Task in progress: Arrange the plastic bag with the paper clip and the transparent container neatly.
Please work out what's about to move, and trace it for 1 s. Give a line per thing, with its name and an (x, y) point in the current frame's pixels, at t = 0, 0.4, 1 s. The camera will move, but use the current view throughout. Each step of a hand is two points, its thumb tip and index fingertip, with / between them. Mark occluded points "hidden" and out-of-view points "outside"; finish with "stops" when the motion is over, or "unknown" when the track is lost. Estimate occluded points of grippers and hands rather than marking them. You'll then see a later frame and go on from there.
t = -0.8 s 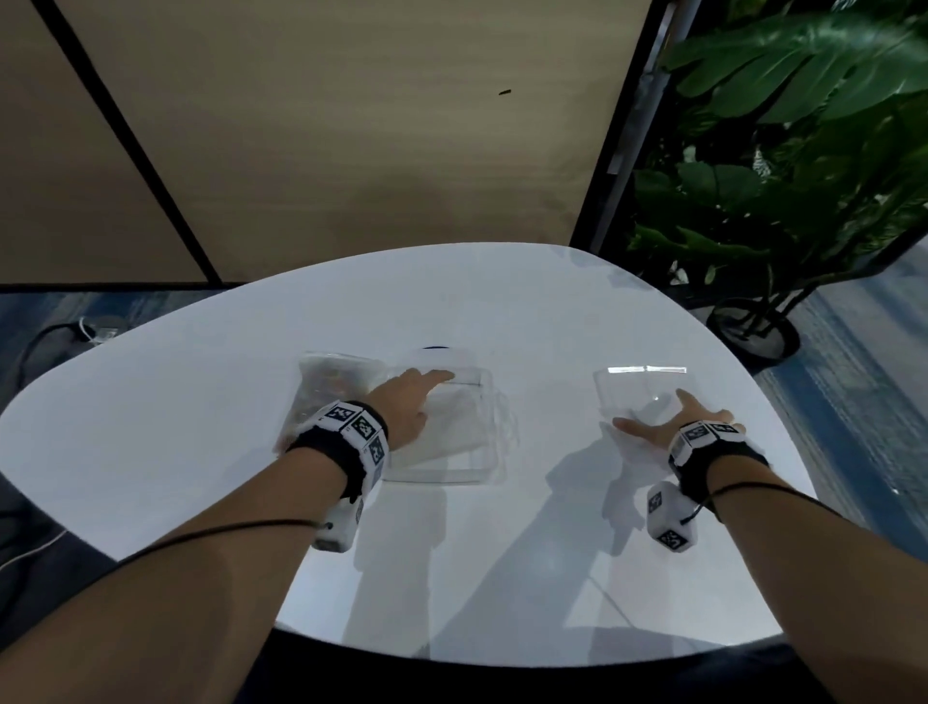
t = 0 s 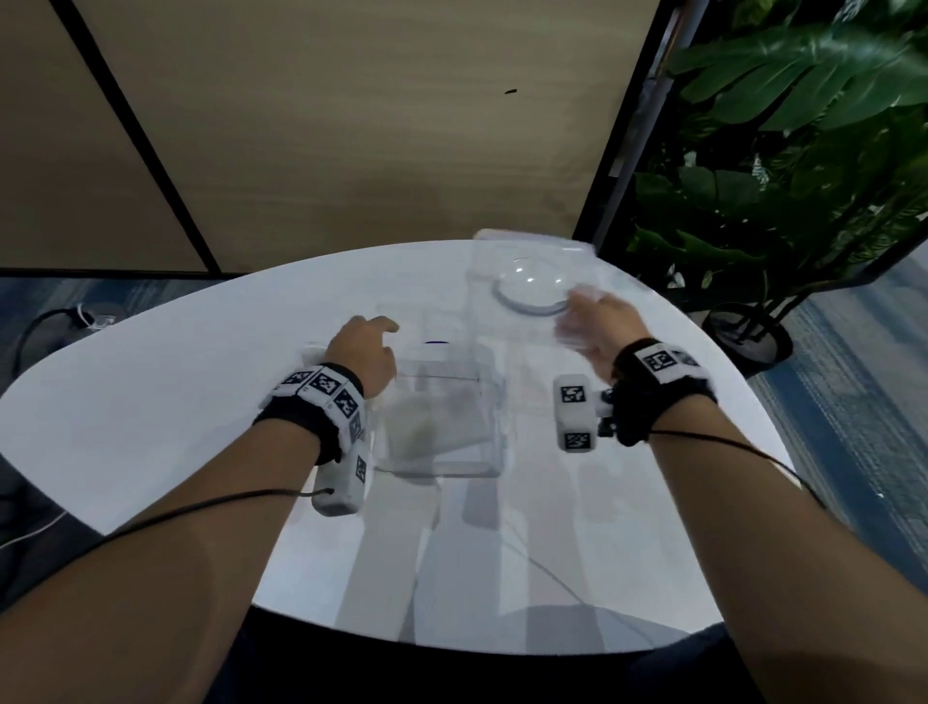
transparent container lid with round dome: (532, 286) (437, 402) (440, 413)
left hand: (385, 347)/(396, 329) (385, 391)/(377, 399) (392, 413)/(373, 418)
right hand: (571, 298)/(571, 299) (470, 407)/(478, 400) (490, 413)/(505, 393)

